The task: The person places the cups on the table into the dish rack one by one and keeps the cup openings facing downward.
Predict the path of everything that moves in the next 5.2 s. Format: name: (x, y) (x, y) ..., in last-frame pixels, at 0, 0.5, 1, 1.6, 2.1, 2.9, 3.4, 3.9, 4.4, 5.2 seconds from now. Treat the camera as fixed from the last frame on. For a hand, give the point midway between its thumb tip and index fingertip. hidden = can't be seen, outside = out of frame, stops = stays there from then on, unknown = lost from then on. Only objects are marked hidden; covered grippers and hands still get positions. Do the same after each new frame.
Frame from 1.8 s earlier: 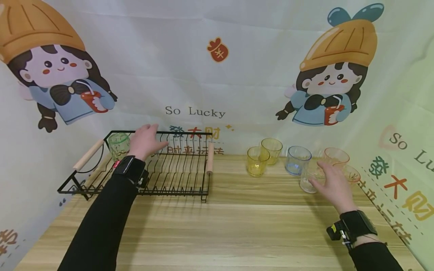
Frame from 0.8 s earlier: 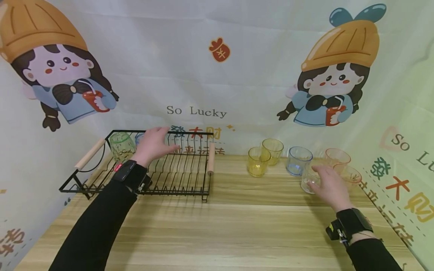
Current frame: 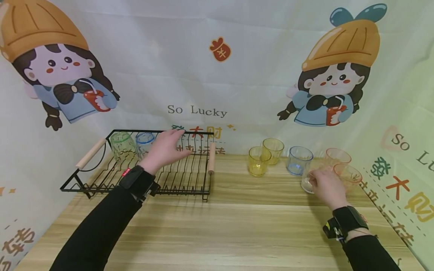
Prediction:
clear glass cup: (313, 176) (313, 176) (313, 177) (312, 175) (310, 173) (299, 165) (294, 160) (287, 156) (282, 154) (274, 150)
left hand: (184, 140) (187, 142) (190, 143) (194, 145) (198, 147) unknown
right hand: (299, 175) (301, 176) (303, 177) (303, 176) (301, 175) (293, 169) (287, 165) (281, 163) (276, 160) (270, 159)

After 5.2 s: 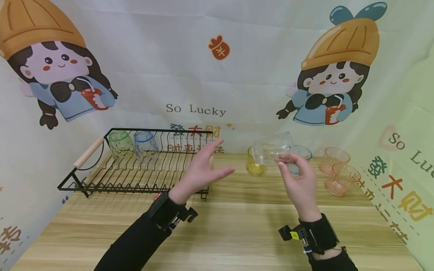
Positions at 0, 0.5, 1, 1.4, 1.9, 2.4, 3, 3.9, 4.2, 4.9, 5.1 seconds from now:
clear glass cup: (273, 149) (266, 150) (261, 151) (257, 153) (254, 155) (252, 156) (249, 155) (240, 154) (236, 154) (226, 152) (222, 150)
right hand: (269, 158) (264, 160) (261, 161) (259, 162) (257, 164) (254, 166) (254, 165) (263, 165) (264, 166) (270, 170) (272, 171)

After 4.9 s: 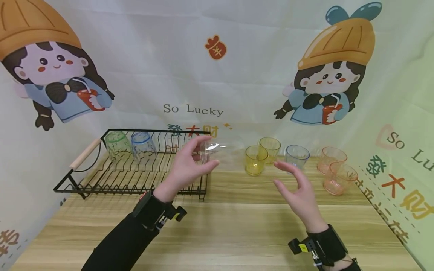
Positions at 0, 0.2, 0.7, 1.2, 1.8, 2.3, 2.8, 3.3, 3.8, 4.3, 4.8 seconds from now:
clear glass cup: (223, 152) (219, 150) (211, 146) (201, 138) (195, 130) (189, 126) (184, 126) (180, 126) (177, 130) (173, 136) (170, 142)
left hand: (210, 149) (207, 147) (201, 143) (192, 134) (186, 126) (179, 123) (175, 122) (173, 121) (171, 123) (167, 128) (167, 135)
right hand: (268, 170) (269, 171) (273, 172) (276, 173) (279, 173) (283, 173) (286, 174) (289, 174) (290, 174) (291, 175) (296, 175)

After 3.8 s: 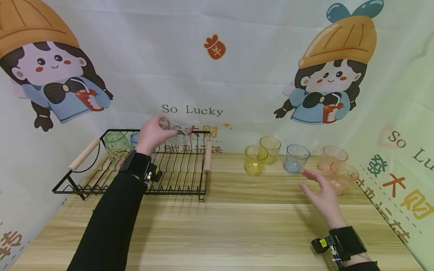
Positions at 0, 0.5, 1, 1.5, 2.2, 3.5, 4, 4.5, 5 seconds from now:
clear glass cup: (176, 130) (172, 136) (170, 142) (169, 145) stops
left hand: (170, 123) (167, 128) (166, 135) (168, 139) (168, 138) (170, 133) stops
right hand: (291, 174) (292, 175) (297, 175) (297, 176) (299, 176) (307, 168) (316, 168) (319, 169) (323, 170)

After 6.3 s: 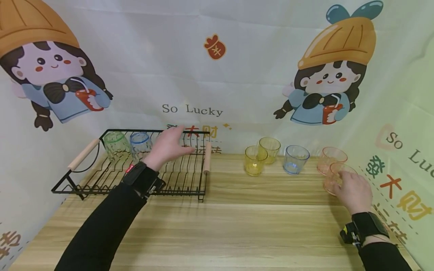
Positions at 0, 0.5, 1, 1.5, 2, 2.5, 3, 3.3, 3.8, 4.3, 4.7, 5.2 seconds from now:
pink glass cup: (340, 178) (340, 178) (339, 178) (333, 175) (325, 169) (315, 163) (304, 158) (300, 158) (289, 155) (281, 155) (274, 155) (265, 154)
left hand: (188, 137) (192, 142) (199, 146) (203, 146) (206, 146) (208, 146) (212, 146) (213, 146) (217, 148) (220, 150) (222, 151) (227, 154)
right hand: (324, 175) (322, 177) (322, 176) (317, 174) (311, 169) (304, 166) (295, 162) (292, 162) (282, 161) (275, 163) (269, 164) (262, 165)

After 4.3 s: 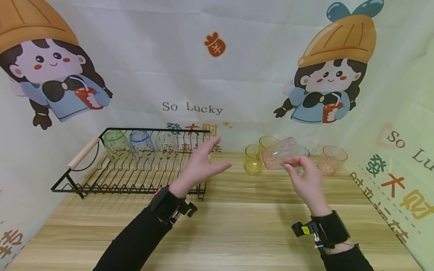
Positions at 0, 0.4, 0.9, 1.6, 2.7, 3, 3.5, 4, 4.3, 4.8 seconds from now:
pink glass cup: (281, 154) (274, 153) (265, 153) (255, 155) (249, 151) (247, 152) (241, 152) (236, 150) (231, 149) (224, 146)
left hand: (220, 149) (222, 150) (227, 152) (234, 154) (233, 153) (231, 153) (225, 151) (220, 150) (217, 148) (212, 143)
right hand: (275, 162) (270, 163) (262, 164) (255, 167) (253, 164) (254, 162) stops

